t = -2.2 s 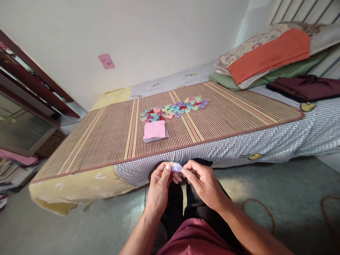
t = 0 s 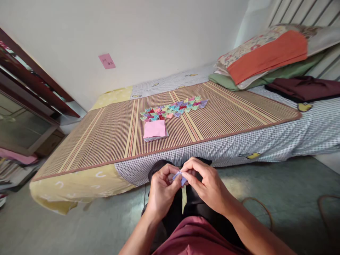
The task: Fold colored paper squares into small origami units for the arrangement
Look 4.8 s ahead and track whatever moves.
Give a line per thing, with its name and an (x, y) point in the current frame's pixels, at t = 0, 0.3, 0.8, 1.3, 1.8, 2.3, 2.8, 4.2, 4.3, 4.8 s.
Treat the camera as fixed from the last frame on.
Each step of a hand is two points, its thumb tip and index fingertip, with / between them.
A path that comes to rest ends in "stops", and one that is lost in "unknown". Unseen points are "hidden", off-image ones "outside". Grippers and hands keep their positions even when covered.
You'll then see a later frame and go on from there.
small purple folded paper: (181, 177) (181, 175) (179, 171) (178, 173) (177, 173) (178, 174) (178, 165) (187, 179) (187, 177) (180, 173)
left hand: (185, 174)/(183, 179) (185, 172)/(182, 177) (182, 171)/(177, 172) (185, 173)/(184, 173) (180, 171)/(181, 176) (182, 172)/(184, 175) (184, 170)/(183, 165) (187, 179)/(189, 179) (186, 176)/(187, 178) (182, 171)/(181, 173)
right hand: (184, 171)/(183, 177) (186, 168)/(186, 175) (188, 165)/(189, 172) (189, 166)/(188, 173) (184, 170)/(183, 173) (186, 168)/(185, 173) (184, 166)/(182, 163) (186, 170)/(188, 177) (187, 168)/(185, 171) (186, 169)/(187, 176)

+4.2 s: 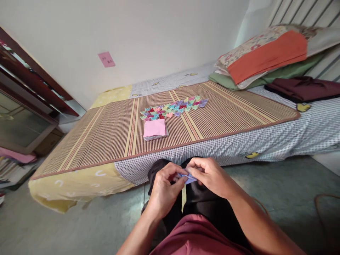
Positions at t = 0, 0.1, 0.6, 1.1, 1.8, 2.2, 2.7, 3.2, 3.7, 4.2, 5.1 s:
small purple folded paper: (187, 177) (188, 176) (181, 171) (180, 172) (180, 168) (180, 167) (182, 169) (182, 171) (176, 173) (180, 172) (180, 171)
left hand: (188, 177)/(190, 177) (187, 175)/(188, 176) (183, 169)/(181, 171) (183, 169)/(180, 172) (176, 169)/(181, 170) (178, 170)/(184, 170) (179, 168)/(181, 169) (181, 169)/(183, 170) (179, 173)/(182, 173) (179, 174)/(183, 171) (185, 174)/(178, 179)
right hand: (187, 168)/(188, 175) (187, 167)/(185, 169) (186, 168)/(187, 174) (187, 166)/(186, 173) (187, 167)/(184, 170) (186, 165)/(185, 170) (188, 163)/(181, 166) (186, 163)/(184, 175) (184, 167)/(183, 174) (184, 168)/(182, 172) (182, 170)/(179, 173)

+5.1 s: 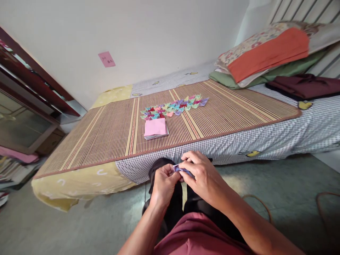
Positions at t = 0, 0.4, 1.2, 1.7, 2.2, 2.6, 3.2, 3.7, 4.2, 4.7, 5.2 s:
small purple folded paper: (180, 169) (179, 171) (182, 175) (181, 175) (177, 177) (177, 178) (174, 172) (175, 170) (173, 172) (179, 175) (180, 175)
left hand: (185, 172)/(178, 177) (184, 175)/(182, 176) (179, 169)/(187, 165) (178, 166)/(181, 161) (172, 161)/(183, 168) (172, 163)/(182, 165) (167, 162)/(178, 161) (169, 163)/(177, 163) (166, 162)/(175, 160) (175, 165)/(180, 163) (179, 167)/(182, 162)
right hand: (182, 168)/(179, 171) (182, 168)/(184, 175) (184, 169)/(184, 176) (184, 169)/(184, 177) (179, 172)/(180, 178) (177, 172)/(177, 179) (186, 168)/(180, 171) (176, 175)/(172, 179) (185, 167)/(181, 169) stops

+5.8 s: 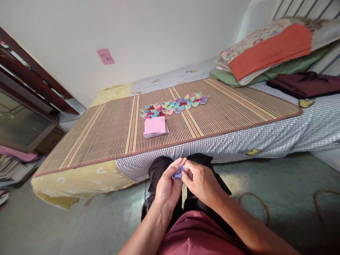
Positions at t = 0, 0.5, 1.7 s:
left hand: (179, 166)/(181, 159) (181, 167)/(182, 160) (169, 159)/(179, 163)
right hand: (184, 170)/(185, 175) (186, 168)/(181, 166) (189, 164)/(186, 172)

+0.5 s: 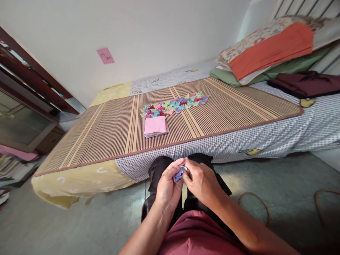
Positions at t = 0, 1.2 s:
left hand: (181, 167)/(182, 160) (169, 159)/(180, 162)
right hand: (186, 168)/(181, 165) (189, 164)/(186, 171)

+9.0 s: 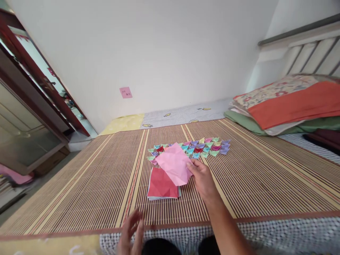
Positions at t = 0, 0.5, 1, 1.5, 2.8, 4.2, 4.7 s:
pink paper square: (174, 164) (180, 168) (186, 202) (192, 247) outside outside outside
left hand: (143, 214)/(141, 204) (176, 167)/(175, 165) (174, 198)/(170, 207) outside outside outside outside
right hand: (186, 163)/(181, 163) (192, 166)/(189, 162) (199, 193)/(204, 201) outside/(217, 251) outside outside outside

